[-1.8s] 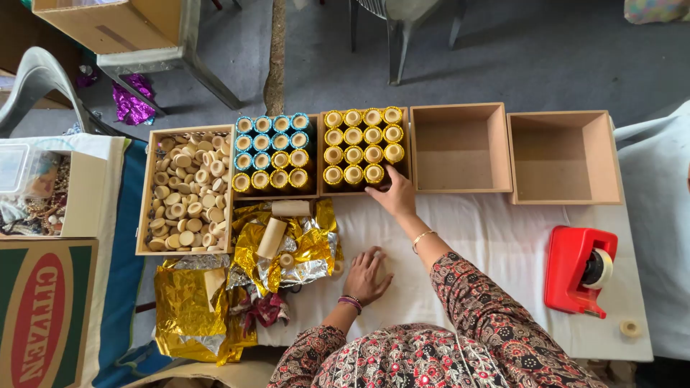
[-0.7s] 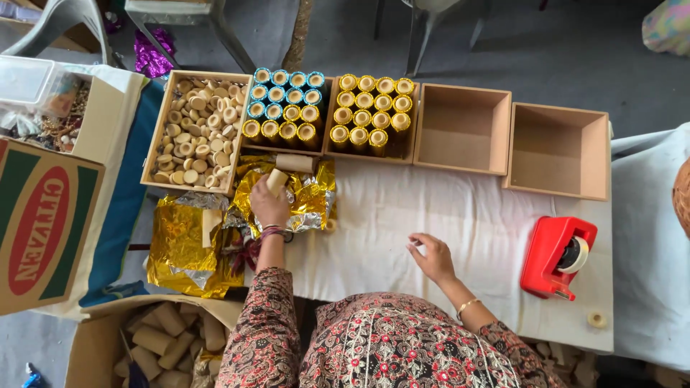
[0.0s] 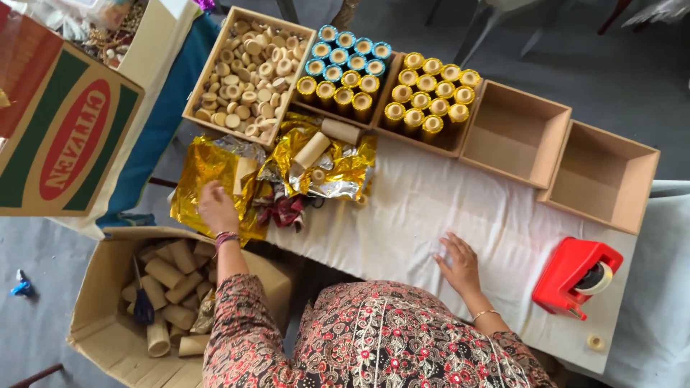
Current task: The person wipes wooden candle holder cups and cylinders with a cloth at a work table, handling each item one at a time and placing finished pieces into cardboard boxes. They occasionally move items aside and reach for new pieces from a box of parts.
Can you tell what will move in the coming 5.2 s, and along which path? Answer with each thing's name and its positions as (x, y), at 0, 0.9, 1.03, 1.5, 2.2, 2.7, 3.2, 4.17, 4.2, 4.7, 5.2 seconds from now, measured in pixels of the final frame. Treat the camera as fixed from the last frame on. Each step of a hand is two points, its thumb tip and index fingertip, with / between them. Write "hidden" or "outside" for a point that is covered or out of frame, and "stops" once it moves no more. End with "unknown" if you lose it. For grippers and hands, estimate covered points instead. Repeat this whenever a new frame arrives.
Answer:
red patterned cloth: (282, 210) (282, 210) (282, 210) (282, 210) (353, 242) (428, 252) (433, 251) (428, 231) (427, 230) (440, 221) (440, 221)
wooden cylinder: hidden hidden hidden (220, 264) (244, 224) (394, 220) (410, 211) (436, 215) stops
pale wooden cylinder: (312, 150) (312, 150) (312, 150) (312, 150) (312, 150) (312, 150) (312, 150) (314, 152) (314, 152) (397, 198) (403, 187)
left hand: (222, 189)/(216, 182) (147, 235)/(125, 239) (162, 269)/(137, 286) (223, 257)/(205, 261) (223, 218)/(224, 217) (390, 210)/(384, 204) (407, 208)/(399, 197) (316, 161)/(301, 149) (316, 162)/(300, 150) (388, 213)/(377, 194) (296, 162)/(275, 153)
right hand: (435, 255)/(441, 238) (429, 260)/(438, 239) (429, 257)/(437, 236) (338, 243)/(330, 230) (390, 257)/(382, 231) (456, 266)/(468, 240) (459, 256)/(460, 239) (419, 245)/(432, 205) (417, 244)/(429, 204) (399, 207)/(414, 181) (401, 178)/(408, 153)

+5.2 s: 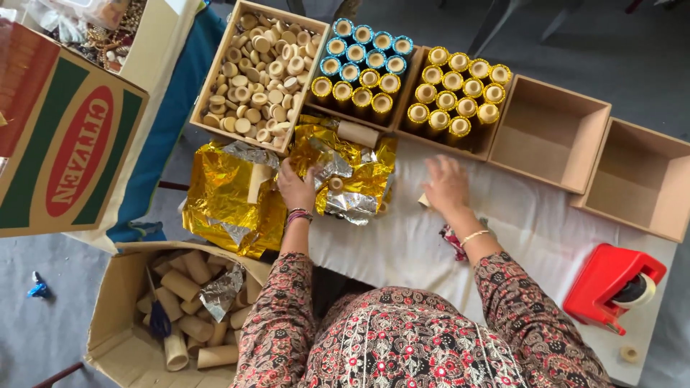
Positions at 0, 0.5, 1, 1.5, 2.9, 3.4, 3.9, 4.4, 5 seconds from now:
crumpled gold and silver foil sheets: (343, 172) (336, 168) (337, 172) (342, 174) (348, 194) (354, 202) (339, 202) (369, 178) (345, 205)
left hand: (311, 168)/(288, 159) (300, 165)/(298, 160) (330, 175)/(291, 164) (330, 166)/(292, 150) (316, 186)/(325, 179) (333, 195)/(328, 185) (310, 205)/(309, 189) (337, 201)/(333, 179) (323, 216)/(317, 201)
right hand: (424, 185)/(431, 159) (352, 192)/(345, 183) (358, 178)/(344, 167) (359, 183)/(350, 162) (351, 213)/(341, 196) (367, 204)/(364, 187) (377, 203)/(367, 186) (436, 195)/(438, 189) (362, 239)/(350, 232)

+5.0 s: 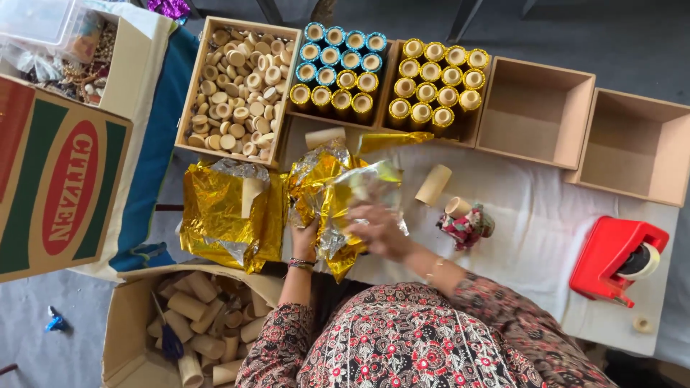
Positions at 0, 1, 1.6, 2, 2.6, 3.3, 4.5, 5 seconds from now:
red patterned cloth: (466, 226) (466, 226) (466, 226) (466, 226) (466, 226) (466, 226) (469, 212) (477, 208)
wooden cylinder: (253, 197) (253, 197) (253, 197) hidden hidden (233, 201) (243, 197) (243, 197)
crumpled gold and silver foil sheets: (340, 203) (324, 207) (303, 214) (189, 253) (234, 199) (247, 196) stops
left hand: (320, 216)/(311, 202) (306, 226)/(296, 210) (304, 229)/(295, 214) (202, 286)/(188, 275) (232, 219)/(222, 215) (223, 212)/(226, 205) (336, 172)/(335, 156) (402, 187)/(385, 153)
right hand: (359, 236)/(346, 231) (371, 188)/(371, 184) (326, 218)/(313, 202) (262, 191)/(243, 185) (283, 189)/(267, 180) (254, 213)/(231, 196) (452, 229)/(455, 214) (442, 237)/(443, 227)

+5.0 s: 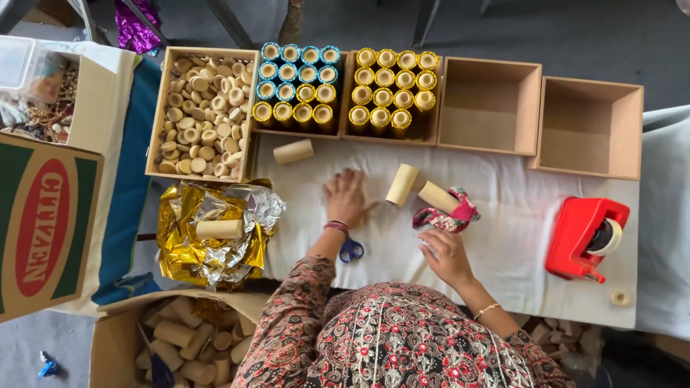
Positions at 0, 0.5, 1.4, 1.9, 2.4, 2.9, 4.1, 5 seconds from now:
red patterned cloth: (447, 214) (447, 214) (447, 214) (447, 214) (447, 214) (465, 207) (473, 211) (473, 206)
pale wooden cylinder: (401, 184) (401, 184) (401, 184) (401, 184) (401, 184) (401, 184) (317, 170) (225, 199)
tan wooden cylinder: (293, 152) (293, 152) (293, 152) (293, 152) (293, 152) (293, 152) (301, 153) (210, 208)
handful of small wooden caps: (347, 185) (349, 216) (342, 224) (297, 186) hidden hidden hidden hidden
left hand: (378, 201)/(359, 170) (372, 234)/(369, 208) (353, 234)/(353, 229) (302, 178)/(304, 177) (319, 188)/(318, 176) (276, 172)/(273, 163) (311, 180)/(309, 158) (239, 193)/(208, 208)
right hand: (420, 247)/(420, 237) (420, 248)/(418, 241) (419, 245)/(418, 240) (423, 251)/(422, 245) (418, 242)/(417, 236) (445, 222)/(454, 194) (451, 228)/(467, 210) (452, 227)/(469, 209)

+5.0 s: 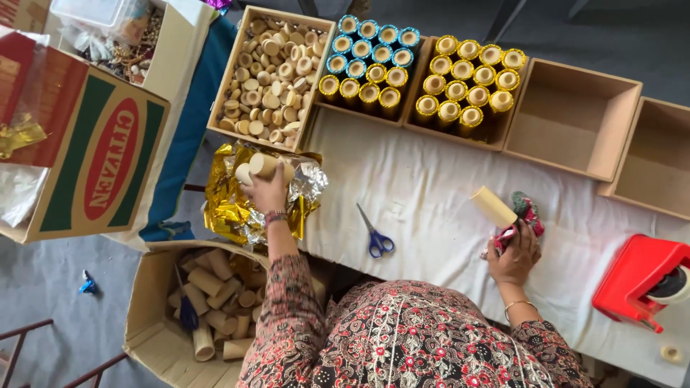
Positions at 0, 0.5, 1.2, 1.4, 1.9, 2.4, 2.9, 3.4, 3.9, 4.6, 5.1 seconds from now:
red patterned cloth: (520, 221) (522, 227) (505, 243) (446, 230) (445, 290) (466, 293) (520, 247) stops
wooden cylinder: (493, 207) (493, 207) (493, 207) (493, 207) (493, 207) (493, 207) (505, 194) (475, 211) (468, 216) (472, 220) (475, 199)
tan wooden cylinder: (250, 172) (255, 149) stops
small blue-handled scissors: (375, 236) (375, 236) (388, 179) (403, 160) (374, 249) (338, 151) (322, 157) stops
small wooden ring cup: (671, 354) (671, 354) (671, 354) (671, 354) (671, 354) (671, 354) (671, 354) (671, 354) (671, 354) (649, 332) (632, 316)
red tape dispenser: (641, 280) (641, 280) (641, 280) (641, 280) (641, 280) (641, 280) (641, 280) (641, 280) (665, 266) (644, 270) (644, 270)
left hand: (281, 163)/(248, 172) (305, 157)/(274, 146) (372, 186)/(374, 181) (388, 169)/(392, 160) (358, 249)/(364, 245) (344, 173)/(337, 149) (475, 197)/(507, 177) (459, 216)/(478, 199) (453, 221)/(468, 202) (455, 226)/(471, 200) (475, 212)/(468, 193)
right hand: (490, 237)/(512, 223) (498, 238)/(513, 225) (497, 253)/(512, 240) (450, 245)/(452, 222) (446, 300)/(440, 294) (471, 298)/(470, 286) (592, 283)/(617, 276) (623, 301)/outside (622, 283)/(658, 297) (634, 317)/outside (627, 317)/(646, 318)

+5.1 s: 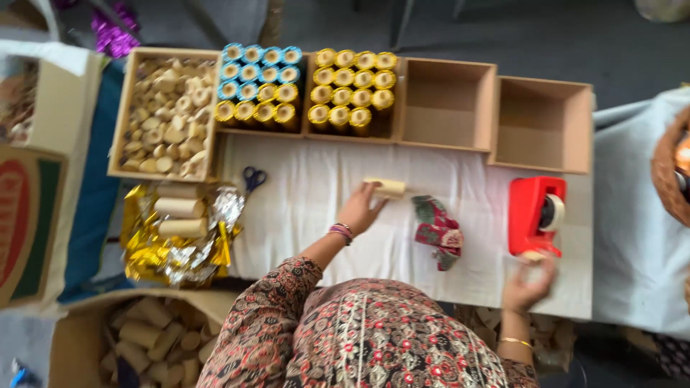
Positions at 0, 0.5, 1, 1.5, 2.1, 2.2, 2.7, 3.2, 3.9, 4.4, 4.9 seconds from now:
red patterned cloth: (438, 231) (412, 229) (404, 215) (393, 178) (409, 203) (418, 200) (384, 214) (375, 213) (384, 216) (377, 216) (385, 204)
wooden cylinder: (385, 188) (365, 158) (365, 158) (370, 173) (376, 192) (372, 188) (366, 211) (357, 207) (367, 200) (357, 202) (367, 189)
small wooden ring cup: (533, 257) (321, 235) hidden hidden hidden hidden hidden hidden hidden hidden hidden
left hand: (388, 199)/(379, 184) (301, 194)/(306, 197) (307, 234)/(304, 220) (185, 138)/(165, 137) (372, 205)/(372, 183) (371, 195)/(366, 179) (366, 191)/(363, 189) (347, 180)/(351, 177) (307, 296)/(304, 279) unknown
right hand: (527, 257)/(540, 254) (408, 226)/(418, 208) (400, 220)/(397, 204) (387, 181)/(390, 158) (408, 218)/(412, 203) (410, 214)/(415, 202) (374, 233)/(371, 212) (367, 236)/(362, 215) (370, 233)/(375, 216) (361, 237)/(365, 222) (371, 224)/(375, 210)

